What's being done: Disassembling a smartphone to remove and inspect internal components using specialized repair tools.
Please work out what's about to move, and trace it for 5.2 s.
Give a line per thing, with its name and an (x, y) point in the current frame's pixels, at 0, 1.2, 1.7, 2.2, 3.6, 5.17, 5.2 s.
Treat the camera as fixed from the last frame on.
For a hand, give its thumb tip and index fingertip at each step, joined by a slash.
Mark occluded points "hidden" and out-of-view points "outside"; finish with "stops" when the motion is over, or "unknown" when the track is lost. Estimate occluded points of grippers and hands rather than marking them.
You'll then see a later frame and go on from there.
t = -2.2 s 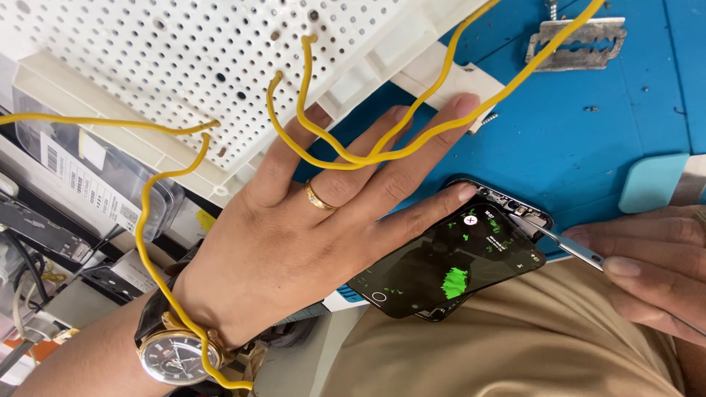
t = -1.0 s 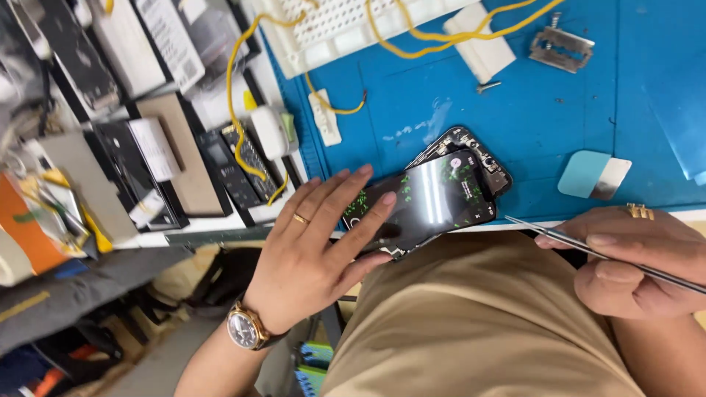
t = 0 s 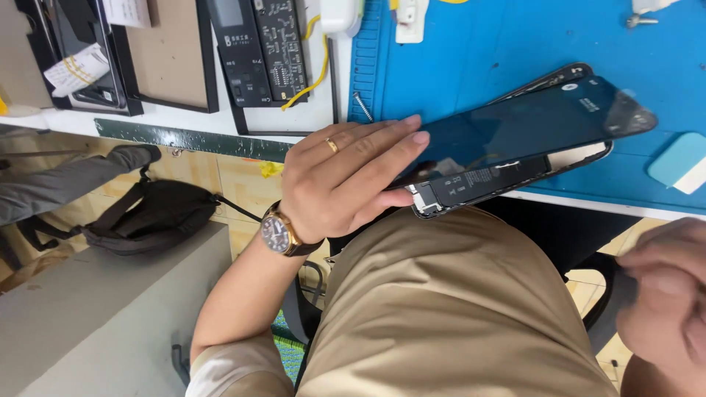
black phone display panel: (518, 130) (484, 93) (530, 71) (554, 76) (516, 109) (513, 115) (512, 115)
open phone body with battery: (502, 176) (456, 154) (499, 128) (536, 121) (535, 147) (547, 141) (547, 140)
front camera module with flex cables: hidden hidden (605, 101) (605, 101) (604, 118) hidden hidden
left hand: (412, 201)/(424, 139) (417, 136)/(411, 121) (437, 124)/(435, 108) (474, 137)/(483, 116) (576, 68)/(563, 34) (580, 54)/(553, 38) (580, 60)/(558, 39)
right hand: (639, 268)/(628, 257) (557, 130)/(535, 124) unknown

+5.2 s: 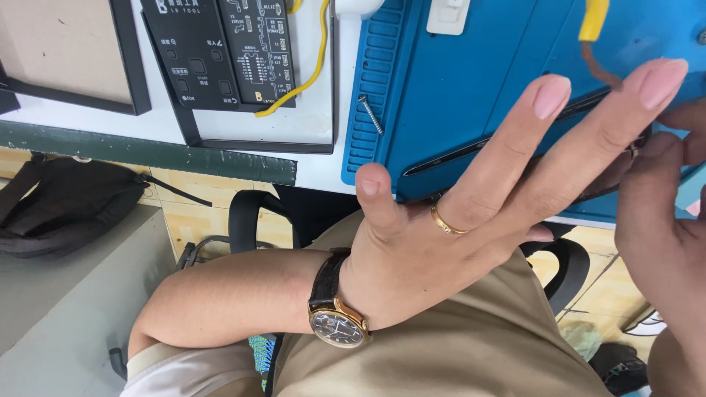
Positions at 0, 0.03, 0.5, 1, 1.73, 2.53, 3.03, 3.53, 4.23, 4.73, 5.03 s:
black phone display panel: (557, 143) (557, 143) (551, 141) (550, 142) (557, 142) (553, 146) (554, 141) (541, 146) (529, 153) (536, 148) (516, 156)
open phone body with battery: (601, 182) (601, 181) (584, 189) (589, 188) (607, 179) (628, 168) (610, 176) (594, 184) (601, 178) (596, 180) (577, 186)
front camera module with flex cables: hidden hidden hidden hidden hidden hidden hidden (635, 146) (647, 130) (641, 140) (634, 144)
left hand: (632, 69)/(676, 70) (634, 76)/(680, 72) (626, 63)/(668, 63) (619, 65)/(667, 67) (632, 88)/(686, 71) (618, 85)/(679, 77) (616, 84)/(669, 74) (634, 98)/(671, 79) (626, 140)/(669, 72) (640, 101)/(673, 74) (623, 94)/(650, 74)
right hand: (645, 131)/(631, 111) (637, 132)/(624, 107) (609, 118)/(637, 153) (605, 124)/(643, 149) (607, 136)/(622, 199) (589, 130)/(600, 71) (574, 129)/(613, 88) (657, 159)/(668, 121) (648, 141)/(663, 127) (686, 155)/(672, 119) (689, 132)/(632, 110)

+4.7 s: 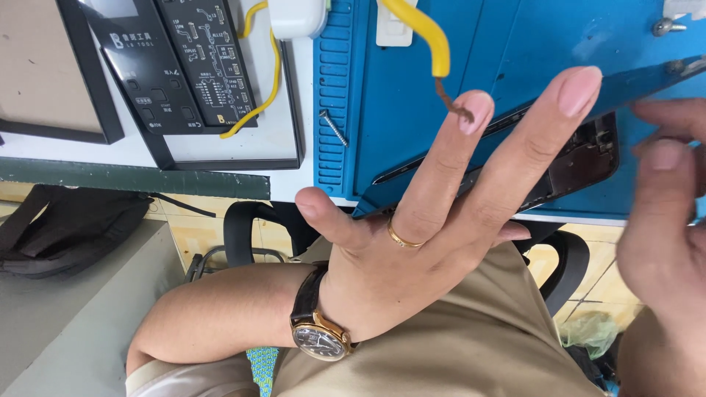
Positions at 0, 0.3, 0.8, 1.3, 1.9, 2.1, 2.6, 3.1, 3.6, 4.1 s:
black phone display panel: (491, 149) (474, 158) (470, 148) (479, 146) (476, 146) (477, 151) (613, 178) (567, 200) (621, 294) (621, 294)
open phone body with battery: (552, 176) (535, 183) (524, 182) (536, 179) (542, 176) (545, 178) (554, 219) hidden hidden hidden
front camera module with flex cables: (604, 132) (596, 136) (596, 130) (603, 123) (608, 129) (603, 124) (626, 135) (688, 192) (671, 304) (682, 395)
left hand: (595, 95)/(597, 74) (579, 88)/(578, 74) (559, 95)/(564, 54) (520, 139)/(569, 47) (532, 142)/(570, 53) (551, 145)/(569, 62) (529, 233)/(537, 182) (486, 260)/(508, 199) outside outside
right hand: (645, 145)/(635, 109) (644, 123)/(592, 103) (630, 118)/(599, 108) (643, 112)/(609, 101) (636, 123)/(620, 114) (601, 130)/(618, 125) (639, 121)/(636, 145) outside outside (701, 360)/outside

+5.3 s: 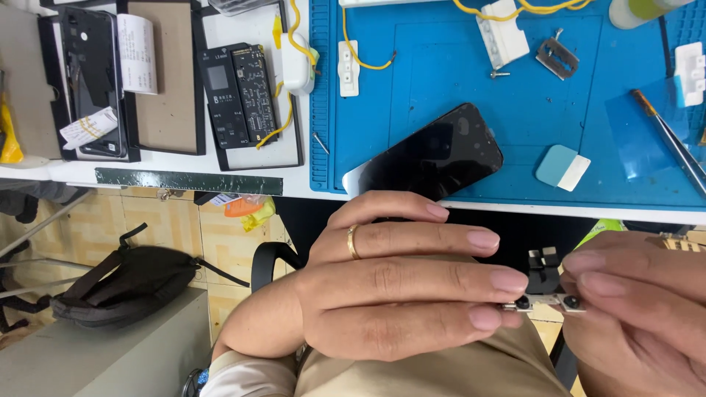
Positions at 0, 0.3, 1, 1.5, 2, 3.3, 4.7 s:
front camera module with flex cables: (543, 298) (538, 294) (527, 310) (519, 306) (518, 300) (521, 281) (534, 295)
left hand: (508, 315)/(492, 314) (506, 305)/(498, 265) (502, 301)/(528, 301) (500, 302)/(516, 294) (498, 304)/(504, 278) (513, 301)/(514, 271) (517, 306)/(509, 298)
right hand: (564, 310)/(592, 280) (563, 307)/(576, 285) (521, 335)/(536, 297) (504, 336)/(530, 297) (509, 329)/(529, 291) (509, 298)/(534, 272) (539, 314)/(570, 286)

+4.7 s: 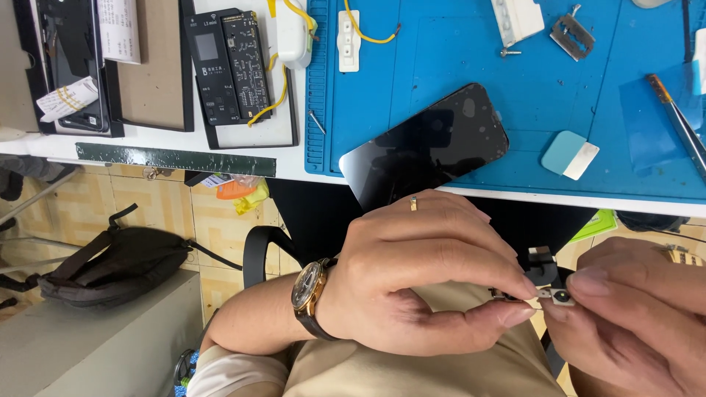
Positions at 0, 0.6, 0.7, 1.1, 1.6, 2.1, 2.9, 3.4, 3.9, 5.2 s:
front camera module with flex cables: (545, 289) (545, 292) (544, 292) (561, 290) (559, 276) (574, 279) (568, 273) (579, 279) (567, 267) (563, 260)
left hand: (532, 301)/(526, 293) (531, 302)/(528, 288) (529, 298)/(528, 286) (528, 299)/(535, 281) (508, 279)/(519, 263) (536, 285)/(539, 272) (531, 277)/(536, 258) (538, 288)/(547, 277) (533, 273)/(535, 245) (527, 261)/(552, 262)
right hand: (545, 306)/(580, 279) (538, 305)/(576, 290) (535, 303)/(572, 289) (554, 300)/(590, 290) (550, 288)/(604, 276) (559, 280)/(615, 278) (556, 280)/(610, 269) (566, 281)/(617, 272) (566, 271)/(612, 265) (557, 275)/(589, 261)

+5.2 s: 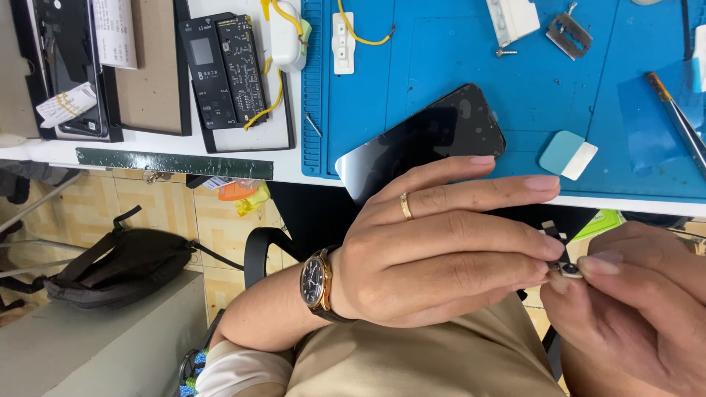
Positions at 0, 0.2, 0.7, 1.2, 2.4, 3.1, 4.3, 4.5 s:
black phone display panel: (422, 141) (422, 141) (422, 141) (422, 141) (422, 141) (422, 141) (442, 132) (445, 125)
front camera module with flex cables: (560, 265) (560, 263) (555, 268) (547, 265) (520, 234) (482, 245) (539, 203) (533, 200)
left hand: (522, 268)/(547, 268) (519, 265)/(546, 266) (527, 277)/(538, 253) (511, 256)/(519, 236) (486, 222)/(506, 226) (468, 245)/(465, 256) (432, 179)/(427, 123) (438, 172)/(427, 121)
right hand: (556, 278)/(588, 264) (552, 274)/(583, 262) (557, 261)/(589, 265) (552, 278)/(585, 280) (522, 274)/(524, 267) (546, 297)/(532, 267) (550, 213)/(568, 198) (543, 209)/(559, 196)

